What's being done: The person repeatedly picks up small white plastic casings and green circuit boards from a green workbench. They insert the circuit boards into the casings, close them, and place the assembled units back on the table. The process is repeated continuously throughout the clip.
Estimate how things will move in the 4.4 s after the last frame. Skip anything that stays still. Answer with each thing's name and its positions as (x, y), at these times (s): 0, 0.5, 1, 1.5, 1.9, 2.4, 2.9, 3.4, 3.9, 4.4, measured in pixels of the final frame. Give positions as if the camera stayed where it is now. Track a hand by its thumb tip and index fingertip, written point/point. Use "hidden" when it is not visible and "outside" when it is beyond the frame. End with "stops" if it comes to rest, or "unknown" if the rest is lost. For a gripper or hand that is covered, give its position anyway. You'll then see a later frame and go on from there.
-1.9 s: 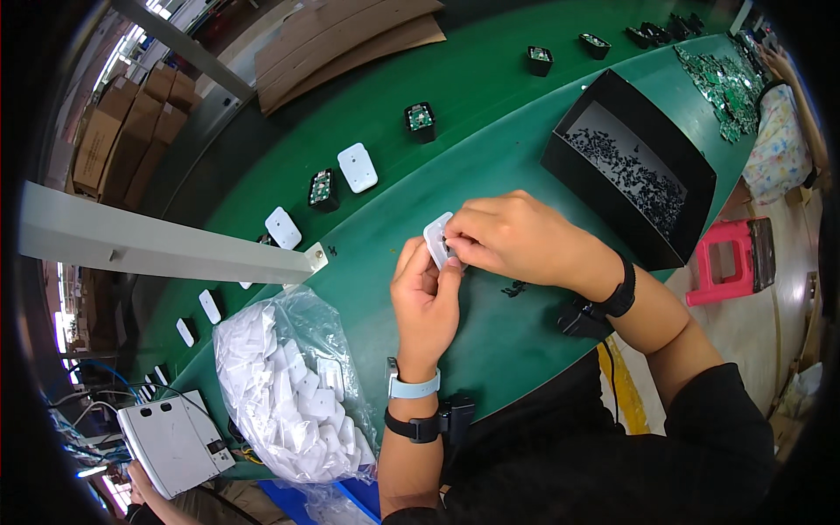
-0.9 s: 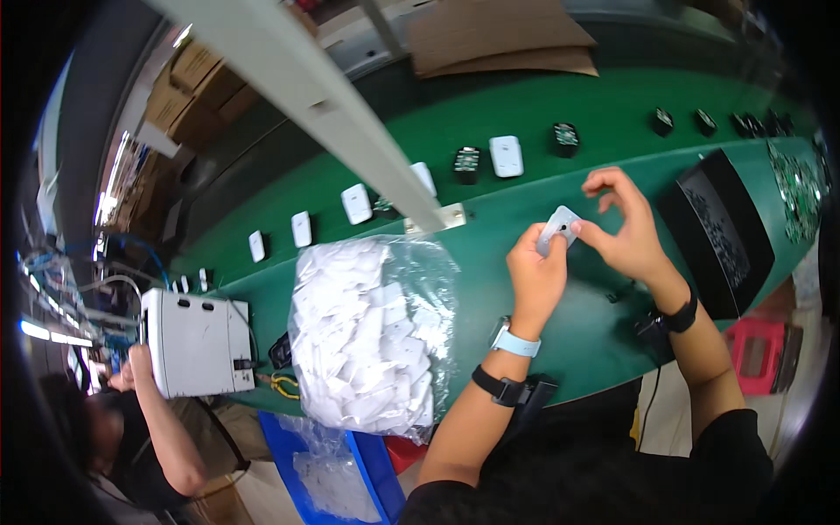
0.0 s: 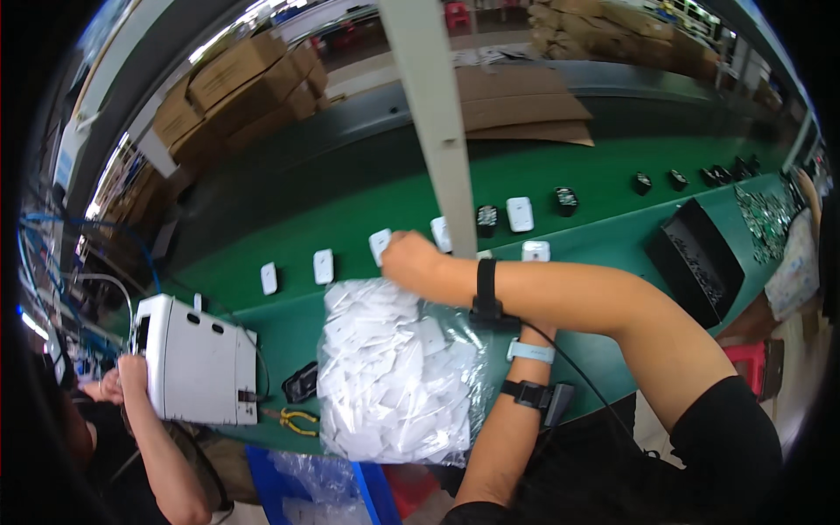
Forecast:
white plastic cover: (535, 253) (522, 264) (540, 266) (537, 261) (550, 264) (558, 261) (557, 261) (556, 258) (560, 260) (567, 261)
black casing with circuit board: (482, 252) (559, 267) (585, 256) (566, 253) (556, 262) (555, 265) (555, 268) (554, 268) (558, 268) (551, 280)
left hand: (549, 268)/(547, 262) (521, 262)/(527, 261) (542, 265)/(548, 257) (533, 262)/(536, 245) (554, 266)/(548, 249) (558, 273)/(553, 255) (561, 274)/(554, 257) (561, 276)/(554, 260) (567, 278)/(559, 259) (574, 276)/(562, 253)
right hand: (417, 272)/(409, 266) (572, 253)/(586, 256) (599, 233)/(584, 240) (598, 230)/(579, 219) (577, 258)/(572, 237) (580, 257)/(578, 239) (578, 265)/(577, 245) (577, 267)/(576, 245) (577, 269)/(575, 247) (567, 265)/(561, 240)

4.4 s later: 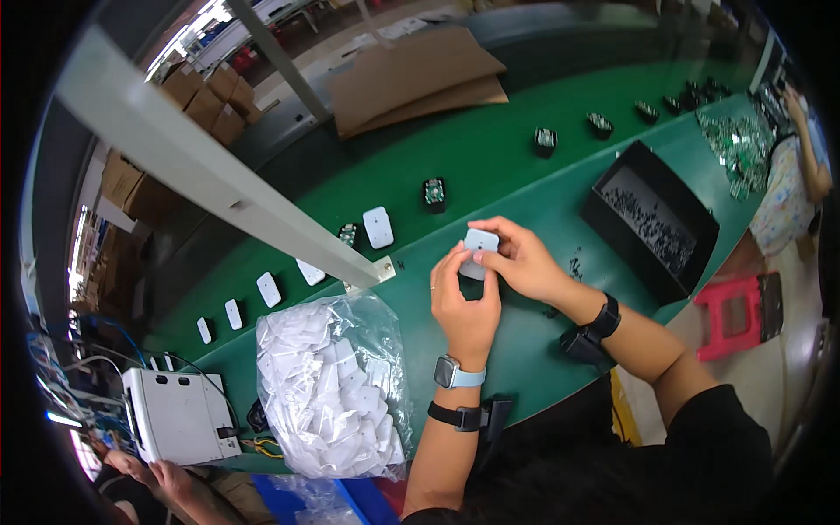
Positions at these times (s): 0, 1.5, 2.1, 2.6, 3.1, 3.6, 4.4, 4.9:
white plastic cover: (479, 251) (477, 183) stops
white plastic cover: hidden (372, 376) (388, 358) (468, 240) (488, 260) (480, 259) (489, 265) (489, 257)
left hand: (488, 268)/(463, 248) (368, 388)/(359, 379) (389, 371)/(372, 361) (475, 250)/(471, 240) (494, 269)/(482, 241) (493, 266)/(482, 244) (498, 272)/(494, 255) (489, 267)/(483, 253)
right hand: (477, 257)/(468, 228) (536, 281)/(536, 281) (553, 309)/(551, 304) (544, 281)/(542, 276) (517, 267)/(520, 261) (510, 266)/(512, 261) (508, 266)/(510, 253) (502, 253)/(500, 240)

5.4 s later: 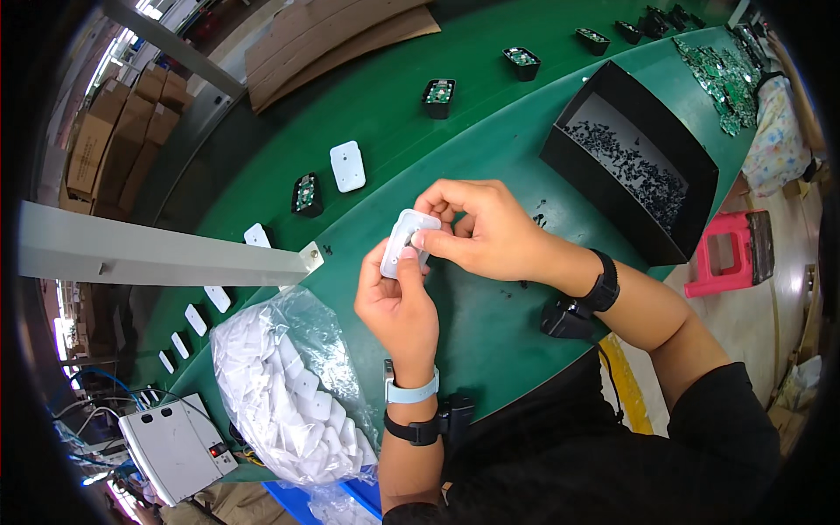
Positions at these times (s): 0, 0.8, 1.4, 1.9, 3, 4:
white plastic cover: (409, 243) (425, 251) (435, 210) (436, 211) (470, 230) (418, 244)
black casing with circuit board: (246, 246) (246, 246) (246, 246) (191, 303) (401, 279) (397, 257)
left hand: (408, 248)/(402, 236) (413, 247)/(418, 220) (220, 278)/(209, 278) (219, 297)/(202, 292) (408, 304)/(345, 278) (412, 274)/(382, 238)
right hand: (423, 240)/(421, 222) (440, 286)/(401, 235) (455, 219)/(401, 176) (447, 217)/(404, 183) (513, 217)/(413, 198) (434, 280)/(395, 225)

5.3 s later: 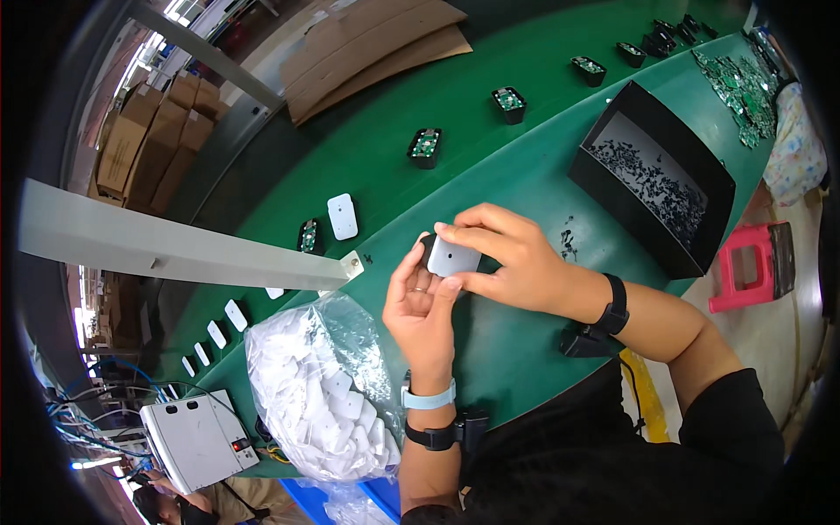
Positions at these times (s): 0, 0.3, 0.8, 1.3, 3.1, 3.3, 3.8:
white plastic cover: (454, 255) (442, 270) (453, 284) (459, 192) (440, 148) stops
black casing with circuit board: (432, 253) (419, 266) (440, 274) hidden hidden hidden hidden
left hand: (448, 275)/(419, 245) (442, 278)/(415, 261) (444, 287)/(430, 269) (443, 260)/(415, 240) (377, 408)/(325, 395) (384, 376)/(329, 369) (382, 376)/(355, 372)
right hand: (454, 281)/(441, 229) (455, 290)/(435, 243) (459, 285)/(434, 261) (462, 196)/(459, 165) (494, 227)/(495, 223) stops

